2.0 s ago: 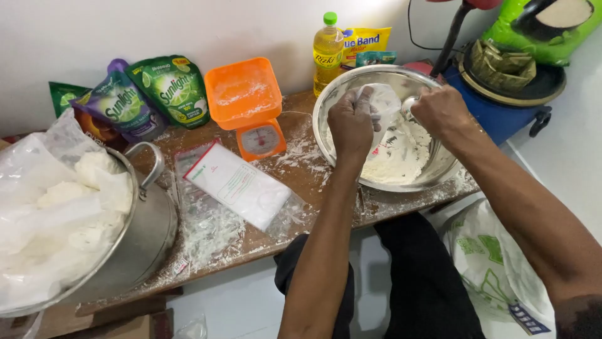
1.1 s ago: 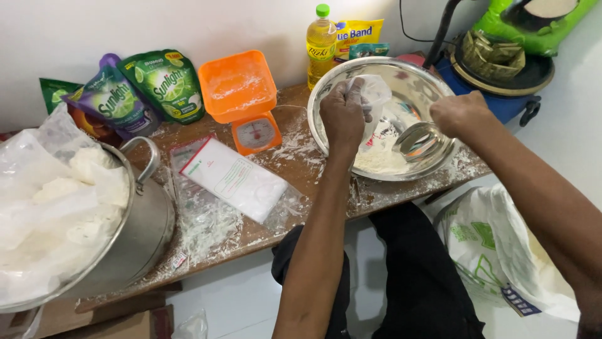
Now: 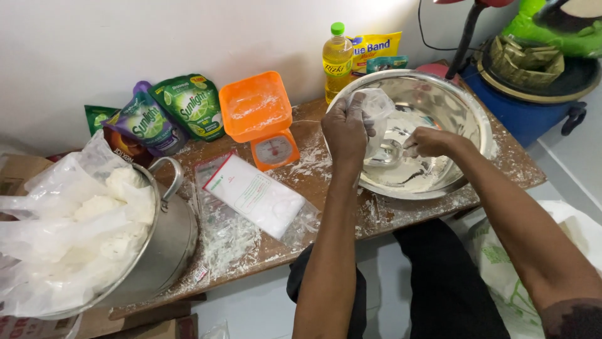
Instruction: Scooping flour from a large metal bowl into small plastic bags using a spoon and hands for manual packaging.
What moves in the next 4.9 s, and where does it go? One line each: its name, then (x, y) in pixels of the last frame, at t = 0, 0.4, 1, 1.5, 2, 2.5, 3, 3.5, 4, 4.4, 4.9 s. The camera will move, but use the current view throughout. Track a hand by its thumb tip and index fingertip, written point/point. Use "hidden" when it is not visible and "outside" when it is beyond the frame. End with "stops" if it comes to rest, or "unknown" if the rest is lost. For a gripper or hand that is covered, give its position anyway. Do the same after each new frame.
small clear plastic bag of flour: (376, 118) (380, 119) (393, 142) (403, 157) (410, 148) (403, 142) (390, 129) (390, 126) (390, 127) (393, 129) (396, 137)
metal scoop: (386, 153) (397, 134) (469, 123) (447, 152) (371, 164) (462, 140) (419, 176) (411, 175) (412, 176) (412, 183) (418, 193)
left hand: (358, 95)/(365, 109) (362, 97)/(370, 111) (381, 113)/(388, 124) (395, 124)/(394, 124) (403, 119)/(409, 122) (387, 114)/(392, 120) (375, 107)/(382, 114) (376, 105)/(383, 113) (376, 105)/(384, 113) (380, 107)/(387, 120) (390, 110)/(393, 116)
right hand: (408, 157)/(407, 157) (411, 143)/(407, 143) (523, 149)/(506, 149) (509, 141)/(504, 140) (424, 108)/(435, 128) (556, 128)/(556, 137) (464, 164)/(464, 168) (451, 171)/(451, 174) (454, 173)/(455, 175) (457, 160)/(468, 182) (408, 130)/(402, 141)

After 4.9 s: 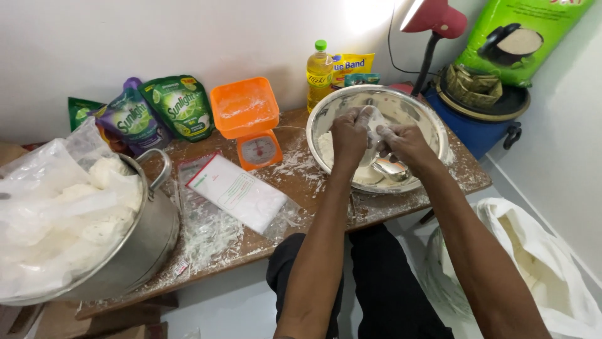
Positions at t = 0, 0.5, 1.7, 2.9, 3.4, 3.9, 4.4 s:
small clear plastic bag of flour: (373, 134) (376, 137) (369, 130) (230, 84) (233, 88) stops
left hand: (369, 108)/(372, 115) (360, 118)/(359, 121) (350, 106)/(351, 105) (198, 51)/(207, 56) (214, 55)/(203, 63) (204, 50)/(199, 69) (204, 61)/(211, 67)
right hand: (384, 129)/(378, 139) (391, 122)/(388, 128) (387, 107)/(388, 109) (243, 54)/(240, 65) (231, 59)/(244, 74) (235, 48)/(247, 79) (235, 67)/(233, 77)

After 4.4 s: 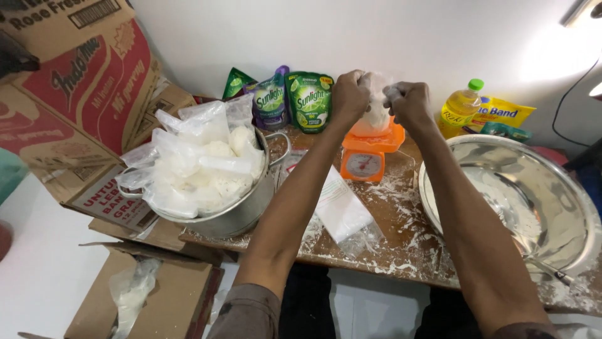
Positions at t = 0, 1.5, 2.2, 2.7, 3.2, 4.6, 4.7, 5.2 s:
small clear plastic bag of flour: (375, 108) (515, 194) (502, 194) (495, 189) (494, 181) (491, 173) (492, 175) (490, 183)
metal scoop: (531, 258) (531, 258) (506, 253) (507, 241) (516, 196) (473, 198) (471, 201) (502, 221)
left hand: (367, 76)/(369, 82) (528, 147)/(528, 158) (512, 156)/(512, 161) (504, 151)/(504, 159) (500, 143)/(500, 155) (496, 136)/(494, 145) (497, 137)/(494, 146) (495, 147)/(494, 156)
right hand: (390, 87)/(384, 96) (556, 178)/(543, 180) (533, 262)/(537, 265) (537, 255)/(541, 259) (549, 220)/(543, 234) (507, 214)/(500, 209) (502, 215)/(496, 210) (549, 229)/(546, 224)

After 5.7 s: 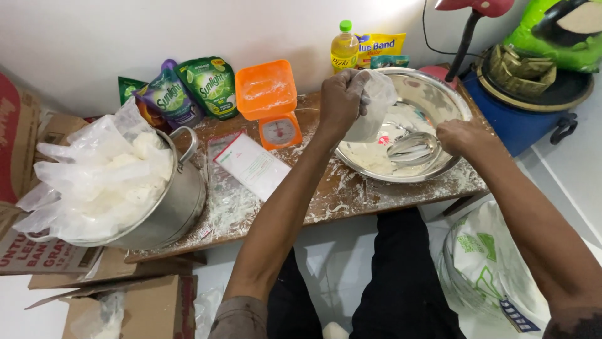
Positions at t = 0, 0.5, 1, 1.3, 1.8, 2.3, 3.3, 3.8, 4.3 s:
small clear plastic bag of flour: (372, 109) (371, 109) (368, 105) (368, 106) (377, 109) (391, 126) (398, 126) (381, 122) (386, 121)
metal scoop: (414, 149) (396, 158) (377, 144) (380, 138) (439, 103) (467, 108) (493, 99) (421, 159) (415, 158)
left hand: (365, 73)/(369, 81) (362, 72)/(367, 81) (359, 69)/(363, 79) (358, 70)/(362, 80) (368, 72)/(372, 78) (385, 94)/(387, 97) (388, 97)/(389, 99) (374, 92)/(379, 98) (379, 93)/(384, 99)
right hand: (447, 139)/(443, 146) (434, 155)/(434, 161) (409, 150)/(408, 154) (400, 149)/(404, 150) (468, 121)/(467, 124) (536, 105)/(514, 99) (538, 89)/(539, 105) (445, 153)/(447, 164) (438, 157)/(443, 166)

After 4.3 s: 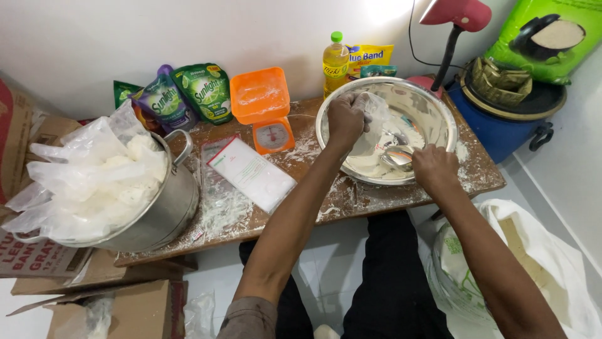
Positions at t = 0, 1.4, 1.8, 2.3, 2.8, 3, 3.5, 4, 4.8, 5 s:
small clear plastic bag of flour: (371, 122) (375, 119) (326, 86) (258, 70) (254, 77) (255, 80) (254, 79) (249, 78) stops
metal scoop: (398, 157) (404, 170) stops
left hand: (364, 96)/(368, 102) (366, 92)/(367, 97) (311, 47)/(321, 52) (225, 25)/(236, 24) (230, 50)/(232, 48) (235, 49)/(233, 49) (234, 49)/(231, 53) (232, 48)/(232, 61) (223, 40)/(231, 70) (222, 40)/(222, 58)
right hand: (421, 158)/(425, 167) (396, 105)/(397, 109) (355, 52)/(349, 53) (277, 27)/(272, 31) (265, 51)/(276, 65) (257, 49)/(283, 69) (259, 48)/(283, 72) (264, 47)/(287, 71) (269, 30)/(277, 52) (269, 32)/(278, 54)

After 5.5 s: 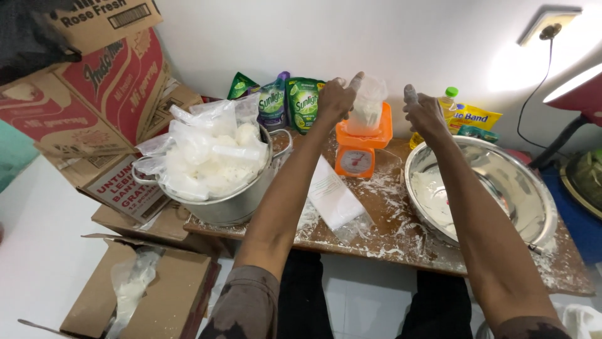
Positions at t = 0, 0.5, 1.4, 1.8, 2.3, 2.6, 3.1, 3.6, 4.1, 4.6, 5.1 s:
small clear plastic bag of flour: (368, 105) (370, 110) (370, 111) (377, 113) (372, 181) (372, 205) (373, 216) stops
left hand: (360, 76)/(345, 85) (366, 76)/(348, 83) (366, 81)/(368, 86) (381, 68)/(385, 70) (375, 138)/(375, 140) (368, 174)/(370, 173) (369, 200)/(377, 187) (370, 195)/(371, 189) (371, 196)/(373, 189) (375, 198)/(378, 189) (370, 196)/(377, 188)
right hand: (406, 91)/(405, 104) (399, 84)/(399, 102) (391, 91)/(384, 98) (399, 83)/(397, 89) (397, 159)/(396, 160) (391, 193)/(392, 200) (386, 205)/(392, 199) (384, 206)/(387, 202) (389, 198)/(391, 188) (392, 208)/(394, 203) (391, 203)/(392, 199)

